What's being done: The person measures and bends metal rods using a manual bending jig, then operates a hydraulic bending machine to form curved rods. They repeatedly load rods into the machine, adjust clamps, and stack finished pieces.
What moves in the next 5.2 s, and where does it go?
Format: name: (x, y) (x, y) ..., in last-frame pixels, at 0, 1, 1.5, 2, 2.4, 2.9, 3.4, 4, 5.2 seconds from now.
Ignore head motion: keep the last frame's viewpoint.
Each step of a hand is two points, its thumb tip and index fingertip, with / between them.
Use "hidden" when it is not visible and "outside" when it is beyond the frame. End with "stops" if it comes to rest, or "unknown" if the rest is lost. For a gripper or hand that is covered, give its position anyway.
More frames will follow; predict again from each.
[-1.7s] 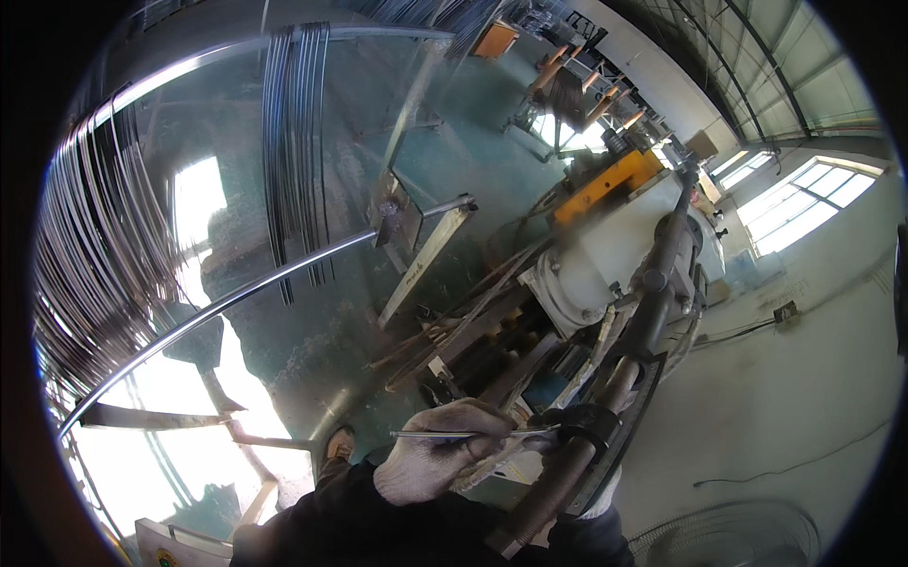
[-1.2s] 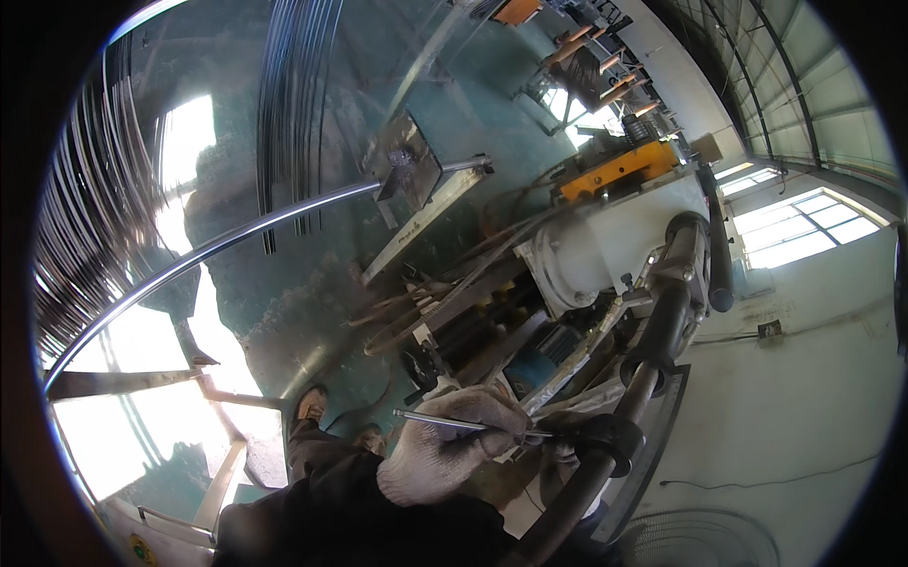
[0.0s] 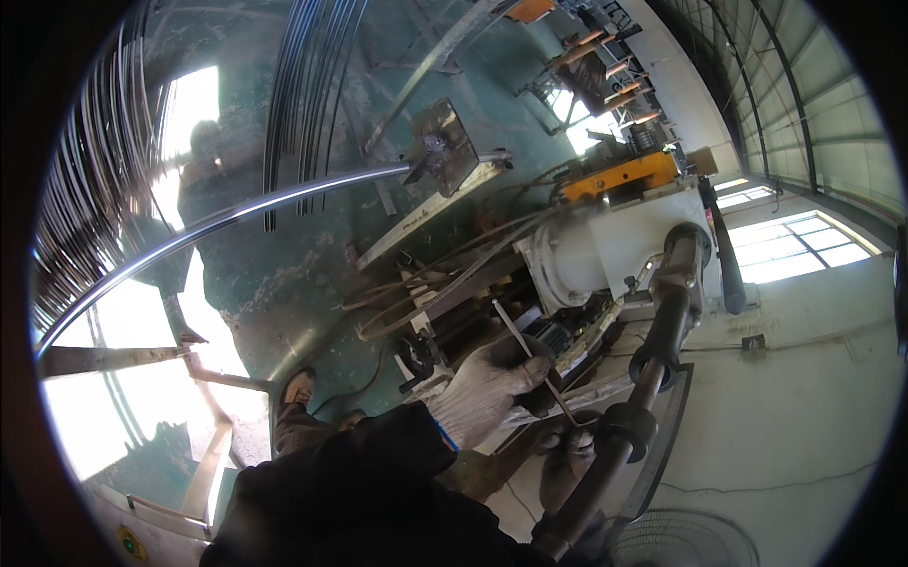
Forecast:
metal hex key: (536, 363) (550, 351) (555, 365) (529, 338) (513, 339) (473, 336) (474, 360) hidden hidden
left hand: (551, 359)/(550, 358) (572, 350)/(566, 353) (526, 270)/(544, 296) (510, 231)/(512, 265) (498, 258)/(476, 274) (410, 300)/(400, 313) (452, 312)/(456, 317) (474, 479)/(433, 450) outside
right hand: (579, 428)/(569, 420) (563, 427)/(568, 421) (620, 426)/(605, 402) (660, 350)/(632, 349) (643, 333)/(618, 317) (633, 328)/(604, 306) (526, 410)/(526, 389) (504, 405)/(493, 384) (393, 407)/(394, 384)

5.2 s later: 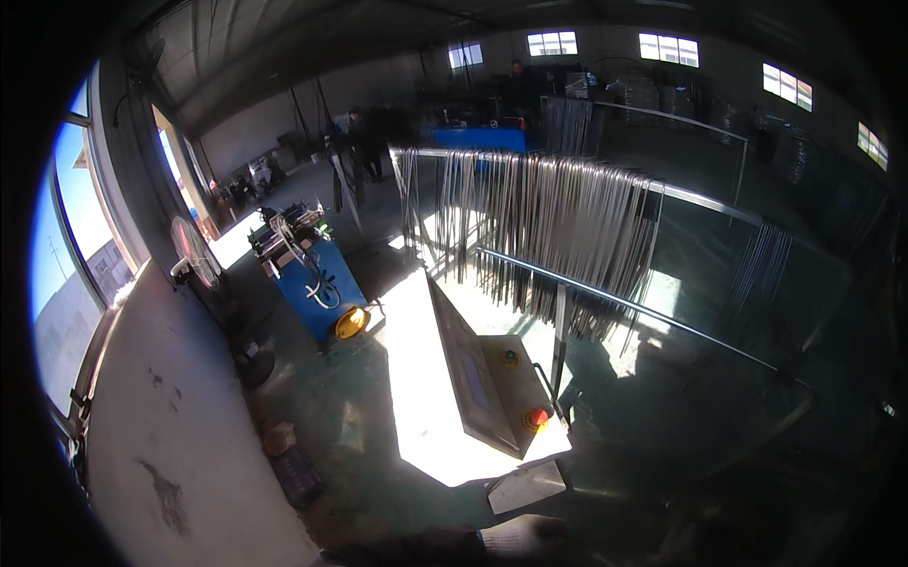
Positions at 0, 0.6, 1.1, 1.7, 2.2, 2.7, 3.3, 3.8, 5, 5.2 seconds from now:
metal hex key: hidden hidden hidden hidden (452, 252) (514, 260) (588, 270) hidden hidden hidden
left hand: (557, 549)/(558, 545) (379, 479)/(383, 478) (351, 392)/(359, 384) (420, 303)/(425, 309) (464, 264)/(462, 271) (522, 262)/(518, 270) (582, 282)/(576, 282) (657, 303)/(653, 306) (750, 345)/(749, 342) (754, 348)/(753, 345)
right hand: (678, 507)/(688, 501) (528, 535)/(540, 533) (427, 434)/(431, 436) (415, 299)/(427, 300) (514, 258)/(511, 265) (509, 264)/(507, 271) (511, 261)/(498, 281) (592, 304)/(602, 332) (759, 347)/(777, 372) (789, 344)/(799, 364)

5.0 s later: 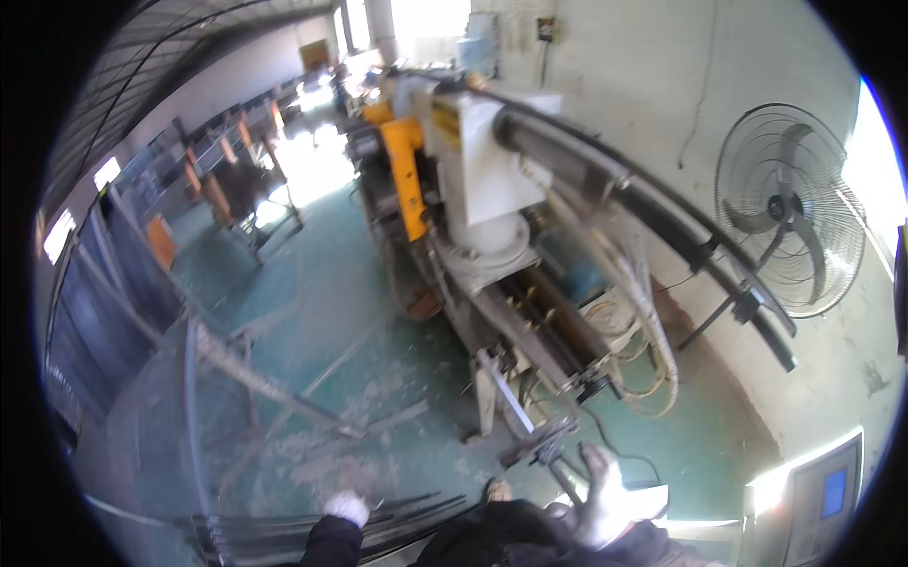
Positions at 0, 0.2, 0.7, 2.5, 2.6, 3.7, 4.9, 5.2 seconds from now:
metal hex key: hidden hidden hidden (447, 323) (417, 318) (489, 305) (502, 352) (459, 334)
left hand: (368, 497)/(359, 498) (360, 487)/(353, 488) (388, 454)/(378, 453) (458, 319)/(459, 324) (425, 313)/(427, 320) (503, 313)/(498, 322) (514, 353)/(511, 354) (469, 332)/(470, 337)
right hand: (551, 510)/(596, 456) (545, 470)/(579, 429) (534, 462)/(580, 441) (580, 425)/(587, 426) (579, 440)/(587, 443) (527, 370)/(565, 369) (582, 472)/(584, 483) (563, 442)/(580, 436)

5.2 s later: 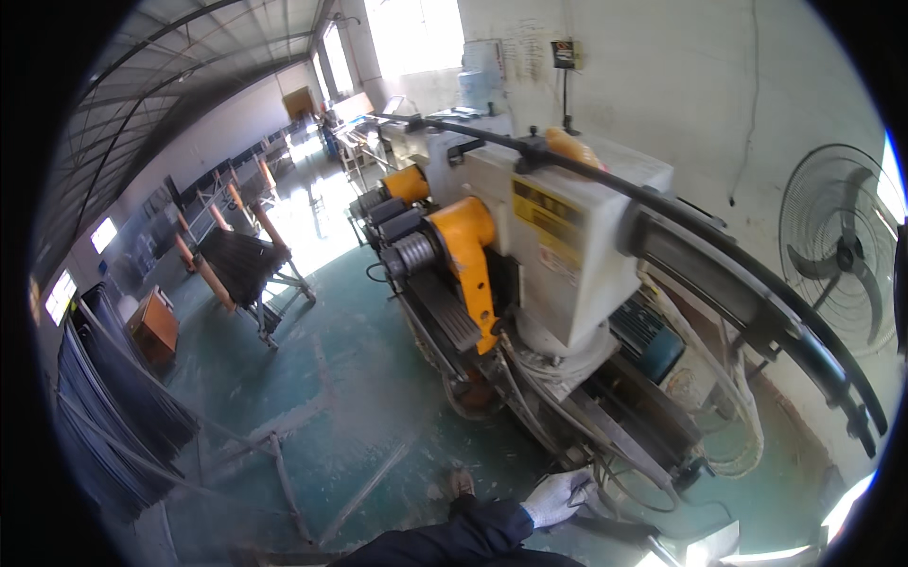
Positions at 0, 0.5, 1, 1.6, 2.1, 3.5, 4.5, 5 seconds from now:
metal hex key: (579, 490) hidden hidden (333, 266) hidden (345, 186) hidden hidden
left hand: (592, 488)/(591, 490) (378, 406)/(378, 411) (352, 320)/(358, 328) (329, 258)/(336, 270) (325, 232)/(330, 238) (346, 184)/(347, 191) (358, 189)/(360, 198) (364, 199)/(364, 207)
right hand: (696, 566)/(707, 552) (469, 415)/(476, 406) (432, 378)/(441, 376) (341, 267)/(349, 264) (321, 231)/(327, 231) (343, 188)/(346, 189) (411, 108)/(415, 108) (482, 121)/(486, 119)

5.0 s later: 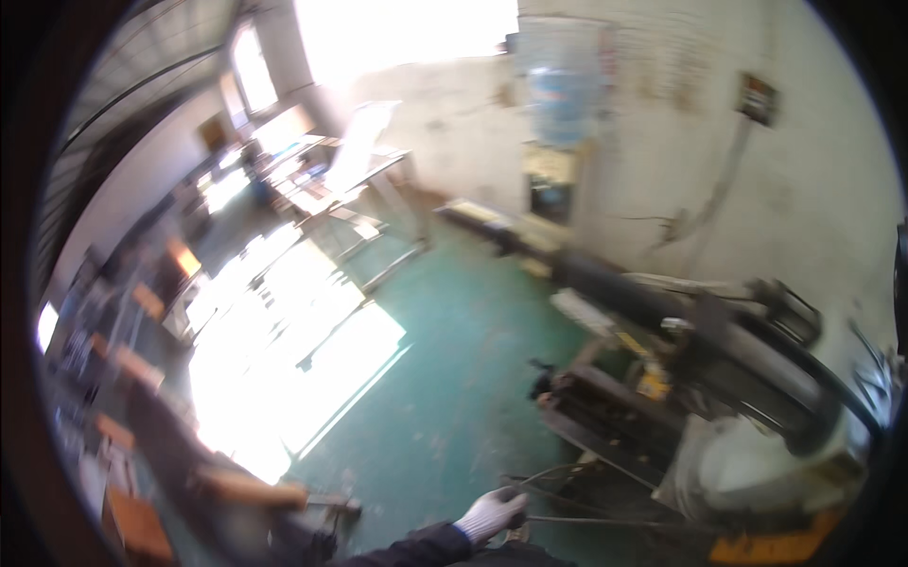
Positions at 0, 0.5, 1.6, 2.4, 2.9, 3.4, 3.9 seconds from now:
bundle of straight dark metal rods: hidden hidden hidden hidden (182, 500) (214, 523) outside
left hand: (524, 496)/(524, 503) (403, 538)/(411, 540) outside outside outside (247, 536)/(254, 541) outside

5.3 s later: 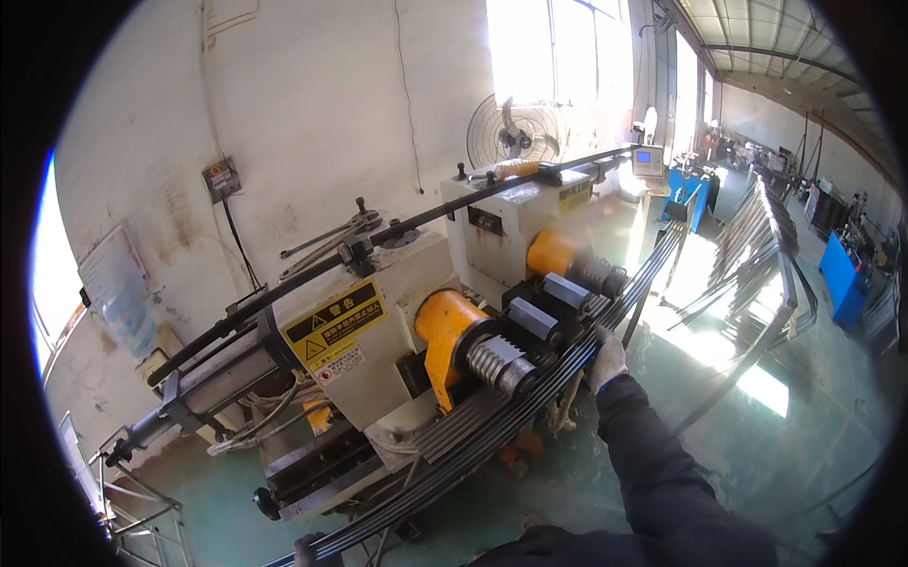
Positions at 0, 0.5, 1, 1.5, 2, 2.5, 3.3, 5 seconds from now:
bundle of straight dark metal rods: (522, 411) (540, 380) (537, 379) (531, 390) (531, 397) (504, 388) (333, 494) (551, 432)
left hand: (298, 543)/(314, 533) (365, 479)/(382, 471) (334, 499)/(337, 489) (336, 502)/(333, 496) (366, 483)/(378, 474) (279, 531)/(289, 517) (195, 563)/(204, 555) (440, 545)/(435, 539)
right hand: (600, 326)/(588, 325) (581, 325)/(576, 325) (586, 321)/(575, 326) (602, 340)/(591, 346) (584, 390)/(575, 388) (592, 454)/(587, 459) (511, 470)/(515, 469) (590, 467)/(594, 470)

